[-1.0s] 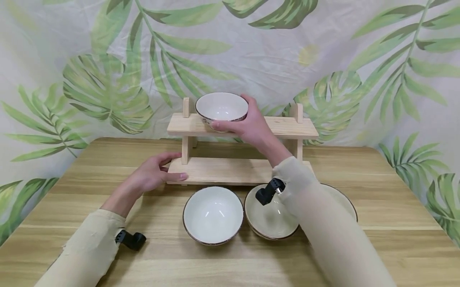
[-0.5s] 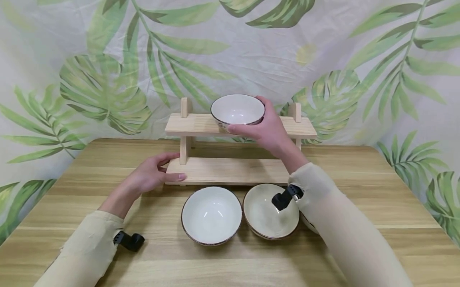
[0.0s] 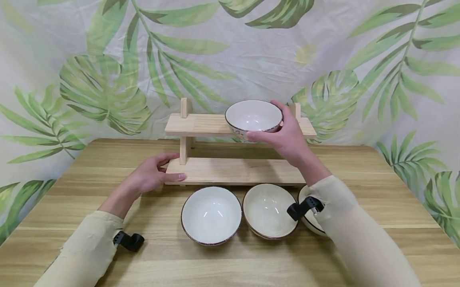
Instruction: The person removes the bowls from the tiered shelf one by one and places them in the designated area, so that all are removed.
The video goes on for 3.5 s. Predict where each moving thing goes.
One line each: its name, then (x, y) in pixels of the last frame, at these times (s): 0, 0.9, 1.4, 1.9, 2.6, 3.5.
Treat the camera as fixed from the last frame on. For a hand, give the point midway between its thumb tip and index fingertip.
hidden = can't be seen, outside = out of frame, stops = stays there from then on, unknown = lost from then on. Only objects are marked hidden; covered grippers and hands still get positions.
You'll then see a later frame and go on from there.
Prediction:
white floral bowl with brown rim: (254, 120) (311, 135) (340, 152) (358, 171) (370, 191) (370, 198)
right hand: (252, 117) (310, 132) (337, 151) (357, 170) (369, 189) (367, 200)

